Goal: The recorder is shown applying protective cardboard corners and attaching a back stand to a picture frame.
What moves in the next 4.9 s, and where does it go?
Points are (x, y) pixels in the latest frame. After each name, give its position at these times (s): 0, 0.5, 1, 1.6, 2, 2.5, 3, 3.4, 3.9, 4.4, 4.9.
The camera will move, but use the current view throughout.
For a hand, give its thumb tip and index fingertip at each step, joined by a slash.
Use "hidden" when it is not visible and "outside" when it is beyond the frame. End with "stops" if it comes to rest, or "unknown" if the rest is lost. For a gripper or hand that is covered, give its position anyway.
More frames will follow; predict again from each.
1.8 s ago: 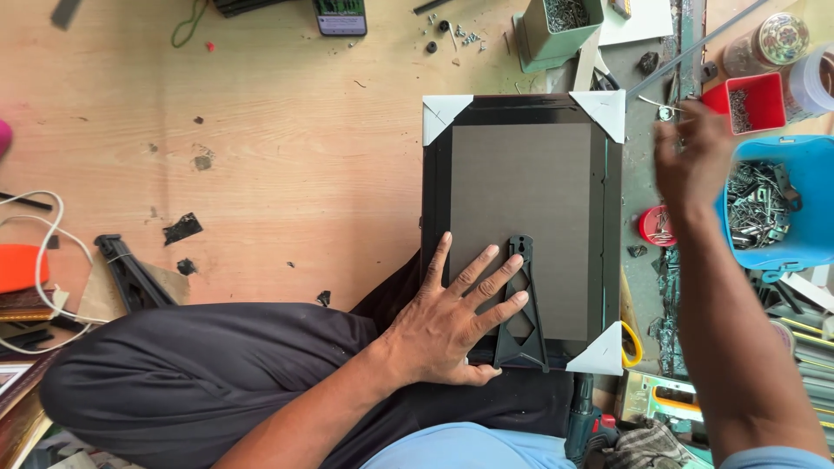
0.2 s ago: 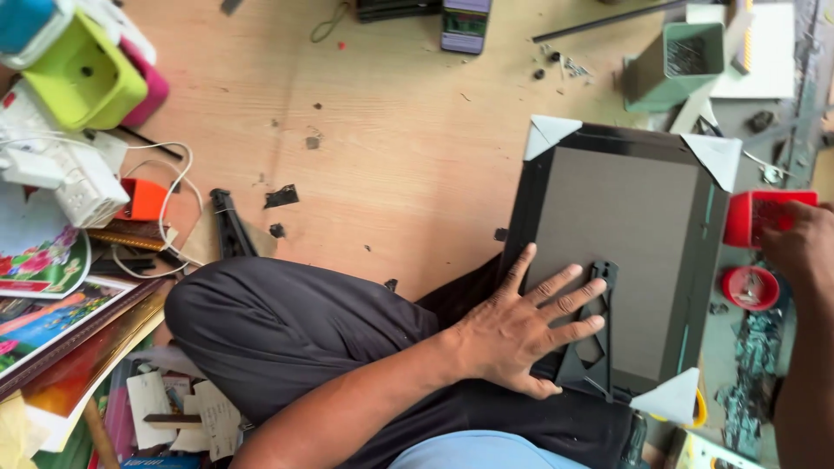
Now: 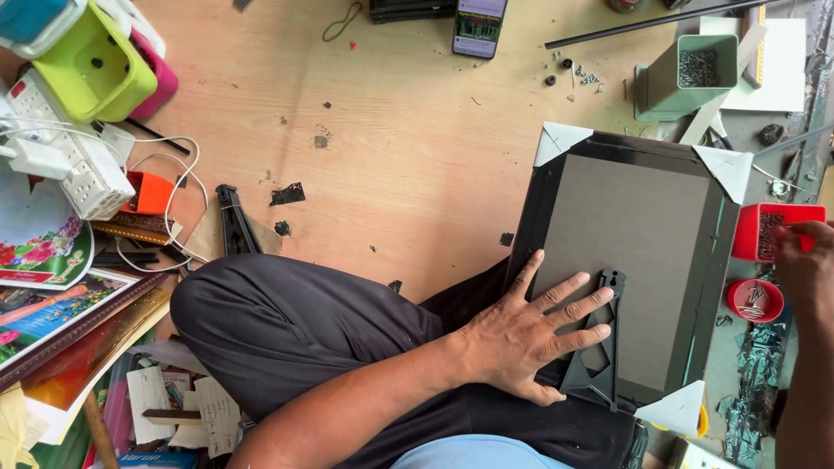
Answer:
black picture frame with white corners: (623, 274) (621, 272) (623, 250) (622, 250) (620, 251) (622, 259) (615, 267) (621, 264) (620, 262) (628, 257) (627, 262)
wooden-handled hammer: hidden hidden hidden hidden hidden hidden (713, 365) (762, 402) (720, 357) (679, 314) (724, 393)
right hand: (788, 239)/(790, 239) (803, 249)/(798, 249) (792, 253)/(777, 257) (632, 268)/(629, 269) (620, 268)/(620, 268) (757, 328)/(758, 329) (707, 370)/(727, 356) (803, 396)/(779, 389) (706, 383)/(715, 349) (761, 400)/(756, 365) (727, 400)/(742, 388)

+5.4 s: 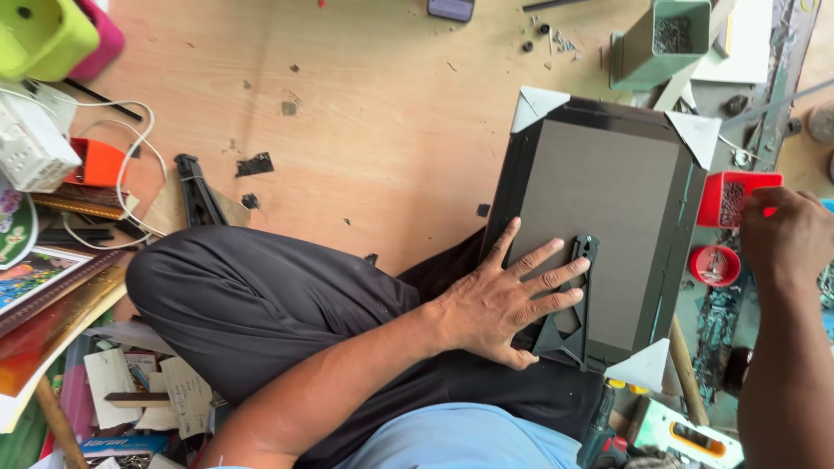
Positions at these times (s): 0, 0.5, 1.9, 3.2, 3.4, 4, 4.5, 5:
wooden-handled hammer: (687, 375) (687, 375) (687, 375) (687, 375) (687, 375) (679, 337) (762, 315) (637, 292)
right hand: (756, 211)/(758, 205) (738, 208)/(742, 206) (606, 256)/(602, 253) (622, 264)/(627, 265) (727, 264)/(729, 281) (667, 335)/(681, 322) (728, 346)/(740, 337) (682, 347)/(676, 308)

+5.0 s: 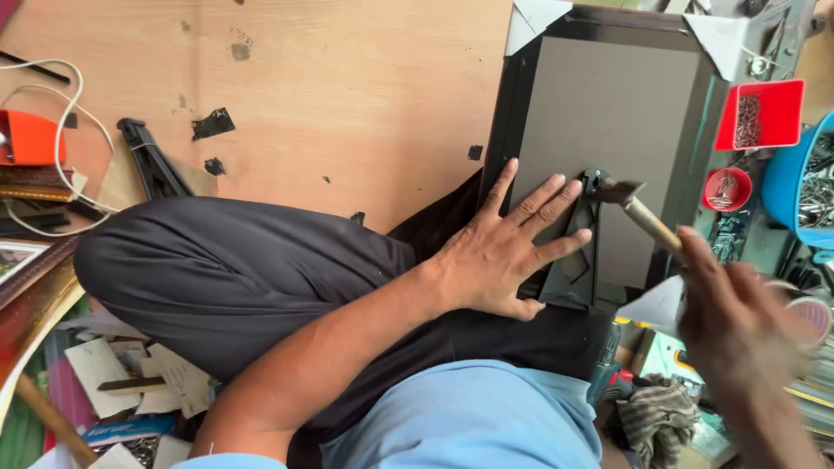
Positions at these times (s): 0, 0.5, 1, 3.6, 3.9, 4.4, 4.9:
black picture frame with white corners: (602, 163) (613, 162) (605, 179) (589, 201) (600, 204) (610, 197) (611, 202)
black plastic back stand: (576, 248) (584, 246) (567, 263) (556, 287) (564, 290) (571, 284) (574, 289)
wooden-handled hammer: (655, 228) (687, 248) (708, 261) (699, 309) stops
cordless drill: (607, 375) (607, 375) (607, 375) (607, 375) (587, 389) (691, 377) (785, 302)
left hand: (539, 311)/(596, 234) (541, 305)/(597, 230) (524, 324)/(583, 254) (569, 252)/(574, 218) (578, 249)/(586, 218) (588, 247)/(598, 217) (593, 248)/(604, 216)
right hand: (700, 283)/(695, 242) (786, 296)/(777, 280) (707, 289)/(722, 277) (615, 409)/(626, 368) (603, 407)/(622, 348) (703, 409)/(708, 388) (815, 364)/(821, 347)

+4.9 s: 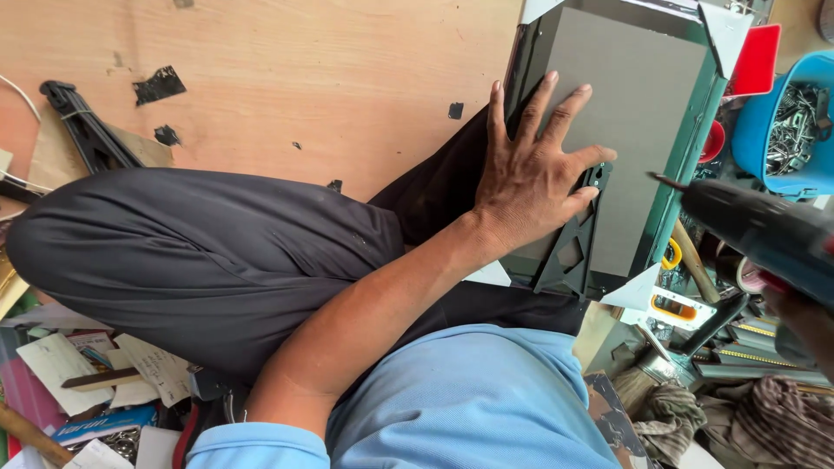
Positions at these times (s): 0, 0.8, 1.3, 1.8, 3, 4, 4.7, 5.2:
black picture frame with white corners: (612, 146) (630, 158) (622, 165) (618, 163) (618, 150) (622, 161) (621, 136) (596, 168)
black plastic back stand: (573, 237) (587, 257) (582, 275) (578, 273) (577, 249) (587, 263) (591, 235) (597, 202)
cordless drill: (769, 234) (741, 202) hidden hidden (733, 203) hidden hidden hidden
left hand: (593, 195)/(604, 161) (596, 190)/(602, 160) (594, 177)/(590, 163) (590, 173)/(586, 167) (590, 188)/(593, 175) (588, 156)/(587, 141) (597, 189)/(598, 149) (543, 228)/(546, 169)
right hand: (762, 284)/(768, 269) (748, 280)/(745, 254) unknown

